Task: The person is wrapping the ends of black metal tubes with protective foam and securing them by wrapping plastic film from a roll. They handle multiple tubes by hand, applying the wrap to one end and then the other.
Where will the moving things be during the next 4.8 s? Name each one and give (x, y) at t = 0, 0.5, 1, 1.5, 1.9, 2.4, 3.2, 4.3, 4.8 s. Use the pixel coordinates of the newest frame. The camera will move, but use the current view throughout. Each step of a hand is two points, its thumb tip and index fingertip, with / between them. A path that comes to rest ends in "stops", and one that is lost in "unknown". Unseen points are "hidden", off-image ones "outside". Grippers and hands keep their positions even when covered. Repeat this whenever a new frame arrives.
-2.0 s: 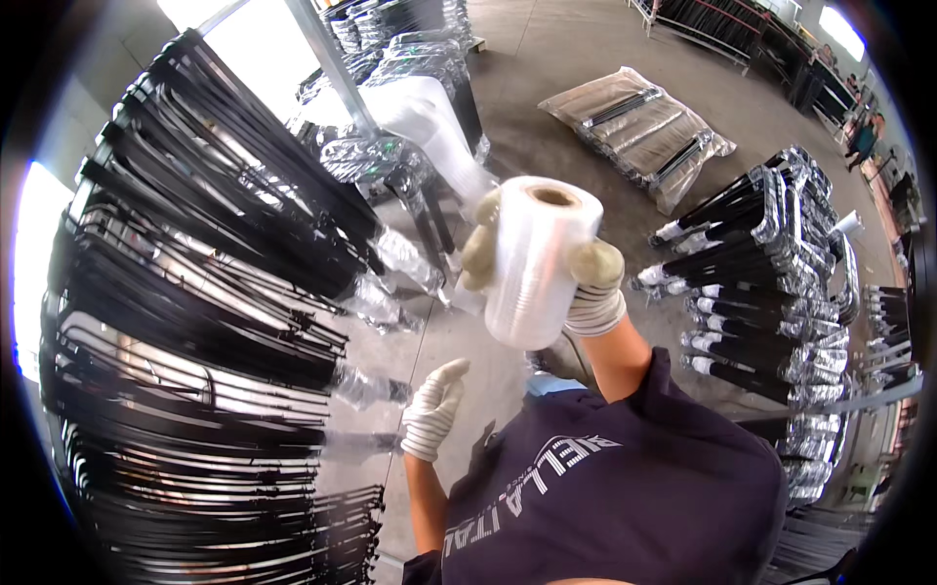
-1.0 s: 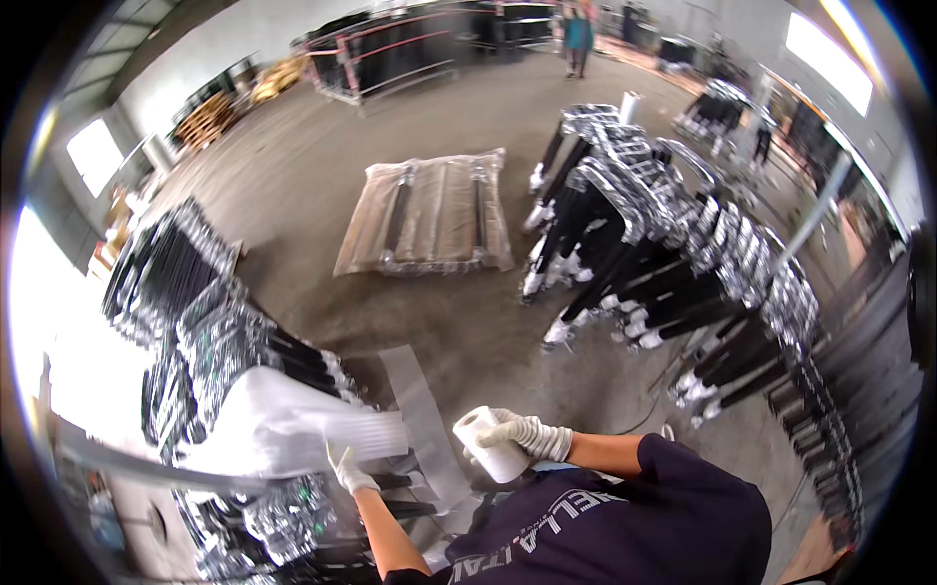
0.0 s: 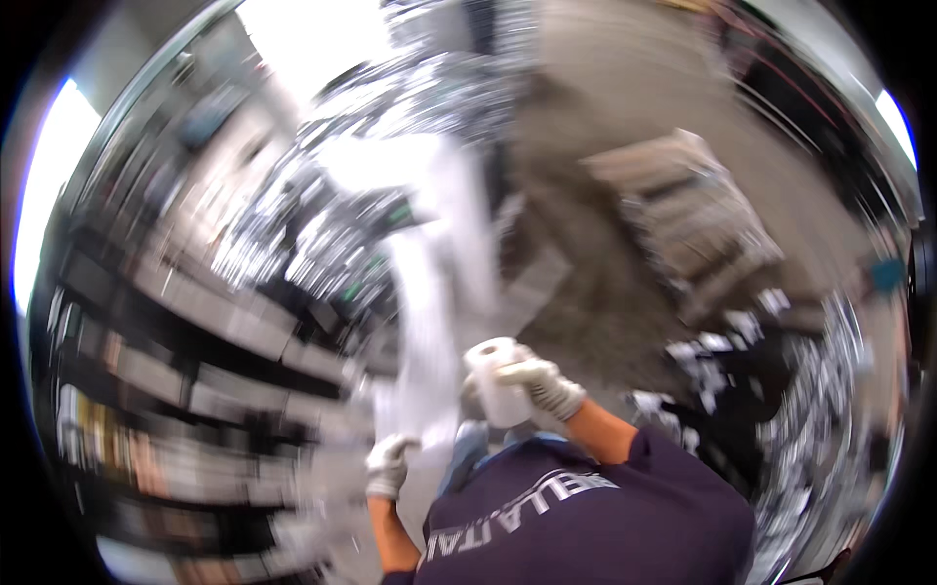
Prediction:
roll of clear plastic film: (499, 382) (421, 576) outside outside outside (326, 584) outside outside outside
white foam strip: (422, 329) (379, 552) outside (344, 583) (322, 574) (321, 569) outside outside outside
left hand: (402, 449)/(415, 443) (425, 581)/(430, 572) outside outside outside outside/(319, 580) outside/(243, 584) outside/(260, 576) outside
right hand: (502, 375)/(477, 361) outside/(405, 578) outside outside outside outside/(321, 580) outside/(238, 565) outside/(252, 584) outside

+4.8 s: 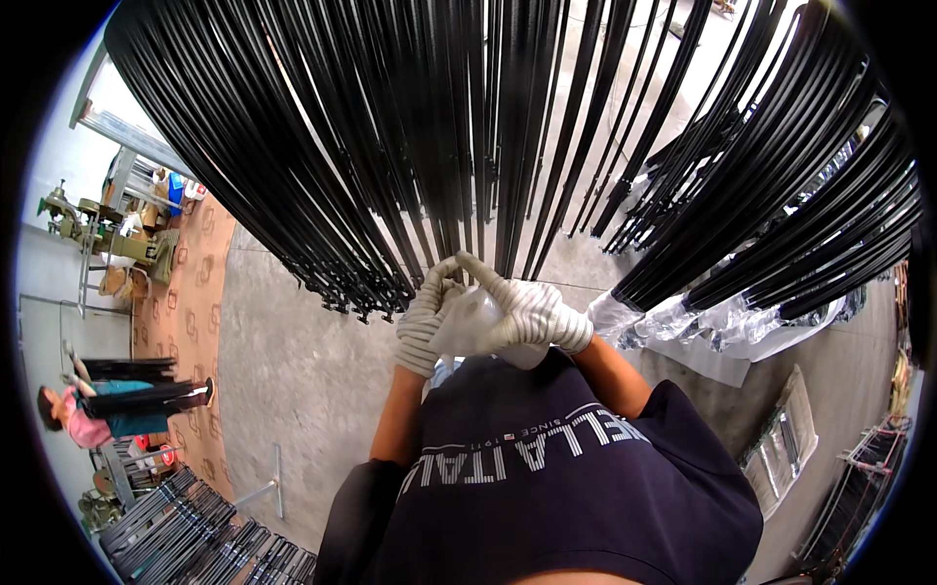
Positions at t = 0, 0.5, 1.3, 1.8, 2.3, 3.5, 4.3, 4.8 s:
roll of clear plastic film: (501, 325) (482, 321) (501, 305) (514, 309) (505, 299) (641, 238) (642, 309) (615, 305)
white foam strip: (463, 326) (445, 325) (452, 312) (461, 316) (450, 311) (486, 221) (568, 267) (541, 272)
bundle of black metal tubes: hidden hidden (446, 119) (446, 119) (446, 119) outside (605, 37) (587, 22)
left hand: (464, 291)/(457, 263) (456, 295)/(444, 263) (465, 262)/(456, 226) (471, 258)/(468, 225) (486, 246)/(472, 205) unknown
right hand: (480, 350)/(470, 256) (465, 342)/(466, 246) (480, 325)/(478, 229) (495, 328)/(491, 236) (486, 319)/(473, 209) (646, 293)/(619, 92) (631, 332)/(661, 212) (600, 322)/(633, 196)

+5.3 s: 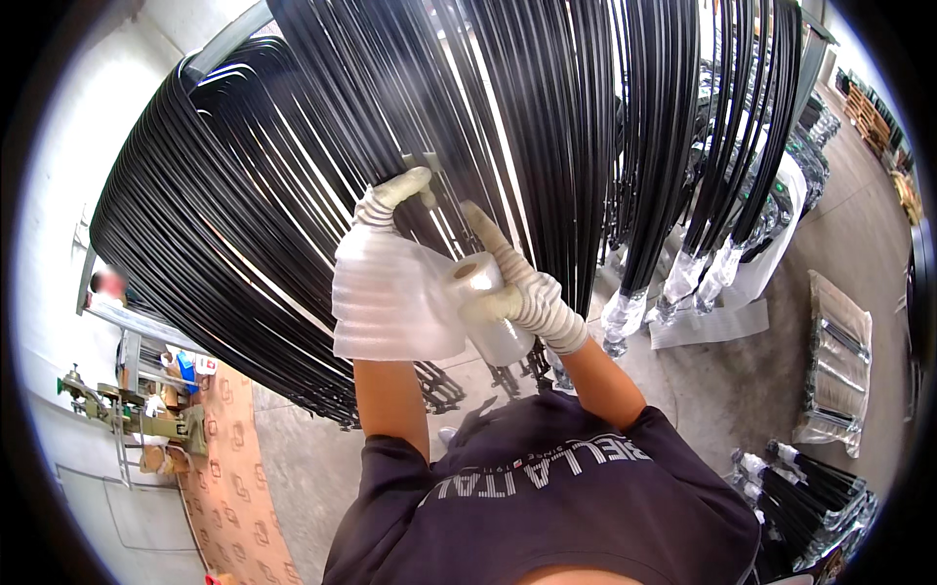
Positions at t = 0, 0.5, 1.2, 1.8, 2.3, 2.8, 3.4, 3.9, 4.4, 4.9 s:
roll of clear plastic film: (488, 307) (483, 300) (512, 296) (548, 394) (539, 404) (527, 414) (550, 431) (532, 396) (533, 407) (535, 425)
white foam strip: (392, 297) (386, 276) (467, 315) (499, 420) (490, 419) (488, 426) (496, 428) (508, 431) (504, 449) (505, 375)
bundle of black metal tubes: (384, 132) (384, 128) (412, 190) (421, 258) (439, 270) (470, 308) stops
left hand: (407, 178)/(422, 178) (417, 173)/(422, 163) (463, 263)/(461, 254) (484, 336)/(486, 322) (489, 342)/(490, 325) (474, 407)/(463, 385) (496, 471)/(493, 470) (503, 457)/(509, 450) (512, 444)/(515, 435) (468, 342)/(471, 331)
right hand: (468, 318)/(473, 220) (459, 303)/(471, 210) (534, 229)/(493, 236) (536, 411)/(518, 375) (521, 416)/(515, 384) (516, 431)/(519, 393) (544, 439)/(552, 416) (538, 403)/(536, 392) (512, 438)/(504, 422) (509, 354)/(517, 342)

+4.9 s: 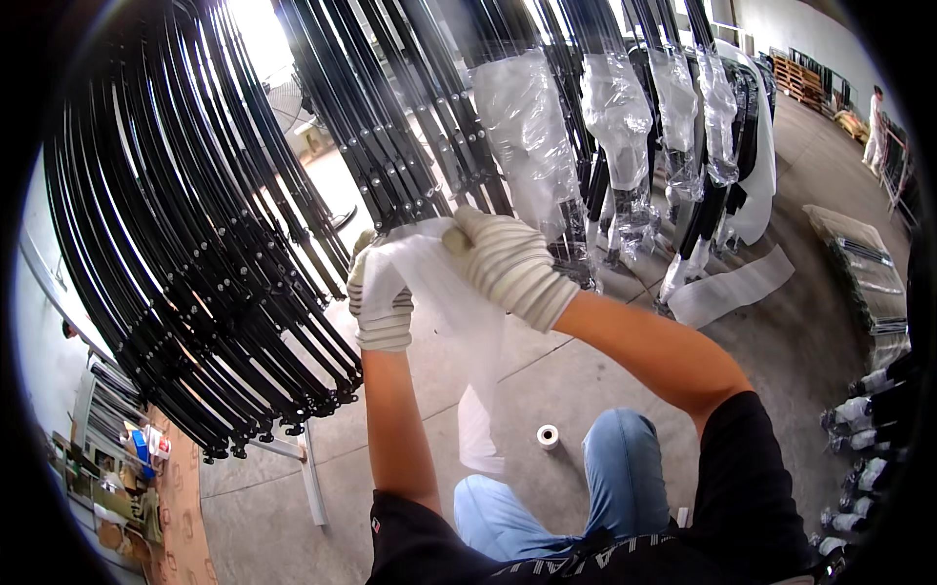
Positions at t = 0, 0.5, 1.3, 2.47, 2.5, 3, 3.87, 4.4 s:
white foam strip: (461, 314) (468, 282) (441, 274) (465, 264) (464, 264) (455, 267) (445, 264) (468, 283)
bundle of black metal tubes: (378, 139) (378, 139) (322, 175) (348, 169) stops
left hand: (380, 250)/(383, 233) (397, 233)/(399, 219) (328, 247)/(319, 263) (308, 184)/(312, 180) (307, 182)/(310, 178) (304, 147)/(299, 160) (307, 146)/(276, 136) (455, 69)/(458, 76)
right hand: (449, 238)/(466, 233) (443, 225)/(439, 207) (381, 209)/(370, 201) (377, 159)/(375, 160) (375, 159)/(373, 161) (370, 144)/(372, 146) (426, 207)/(439, 190) (482, 235)/(480, 210)

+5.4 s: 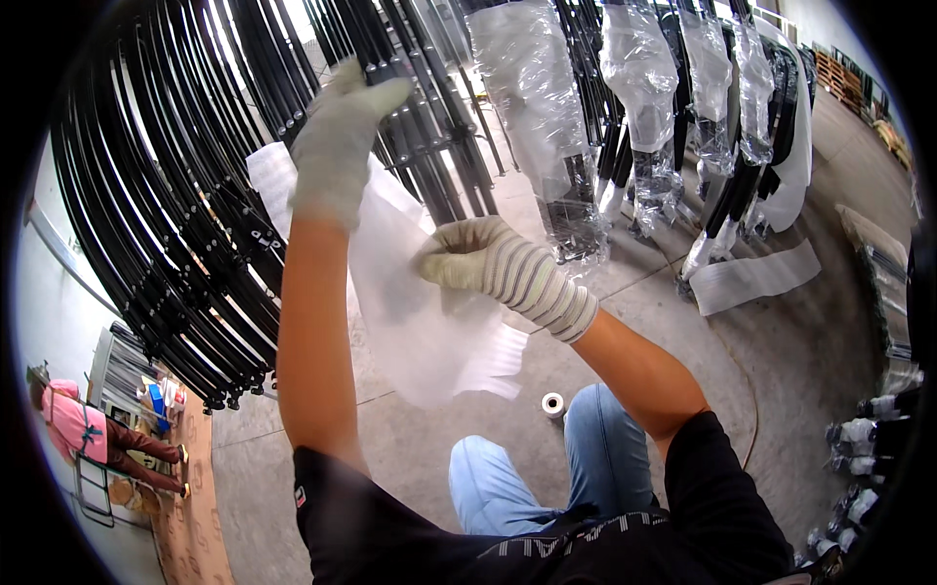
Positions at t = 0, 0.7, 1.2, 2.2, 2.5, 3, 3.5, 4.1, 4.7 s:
white foam strip: (410, 300) (320, 300) (320, 300) (299, 286) (300, 288) (312, 243) (374, 194) (396, 215) (459, 171)
bundle of black metal tubes: (286, 95) (319, 80) (336, 98) (320, 103) (325, 108) (333, 108) (280, 137) (262, 144) (290, 129)
second bundle of black metal tubes: (417, 110) (435, 67) (435, 67) (435, 67) (435, 67) (435, 67) (435, 67) (435, 67) hidden
left hand: (396, 82)/(385, 52) (237, 138)/(246, 106) (304, 145)/(311, 126) (280, 116)/(280, 112) (293, 101)/(299, 102) (318, 96)/(350, 93) (279, 112)/(303, 104) (267, 131)/(301, 104) (300, 157)/(263, 123)
right hand: (421, 273)/(423, 261) (254, 195)/(265, 189) (322, 163)/(351, 137) (301, 168)/(317, 130) (308, 156)/(324, 131) (378, 114)/(353, 79) (384, 103)/(392, 100) (289, 151)/(311, 159) (396, 87)/(392, 77)

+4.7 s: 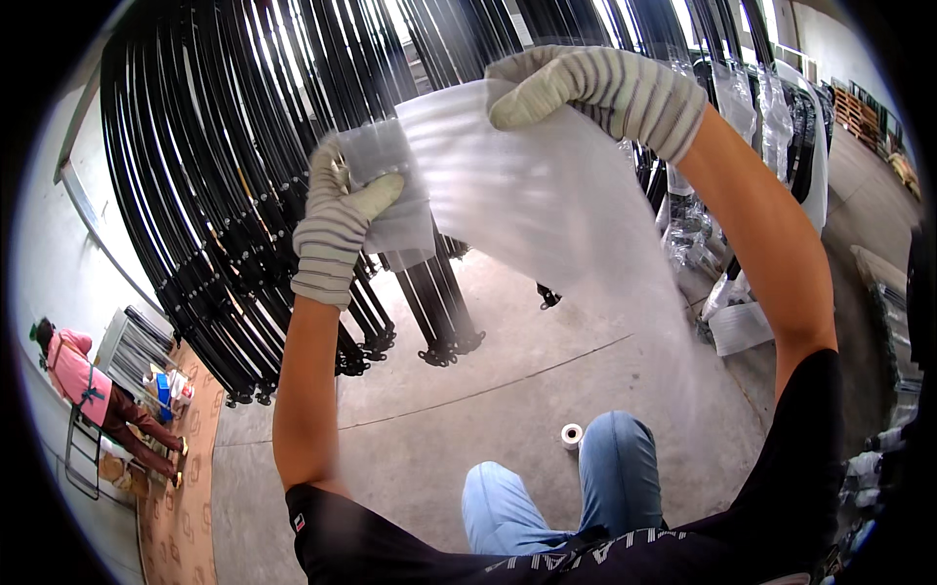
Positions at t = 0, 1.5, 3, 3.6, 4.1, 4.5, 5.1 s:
white foam strip: (534, 197) (559, 310) (509, 185) (504, 166) (502, 146) (514, 203) (427, 219)
bundle of black metal tubes: (373, 139) (386, 179) (386, 179) (386, 179) (386, 179) (387, 150) (385, 132)
second bundle of black metal tubes: hidden (491, 108) (425, 117) (446, 137) (432, 153) (445, 140) (425, 119)
left hand: (385, 165)/(349, 129) (500, 73)/(514, 71) (415, 70)/(408, 80) (436, 102)/(456, 85) (426, 118)/(458, 95) (400, 130)/(384, 128) (348, 108)/(424, 108)
right hand: (503, 118)/(489, 108) (502, 227)/(509, 224) (457, 92)/(461, 97) (474, 68)/(473, 68) (471, 62)/(478, 75) (455, 67)/(460, 82) (394, 71)/(407, 79)

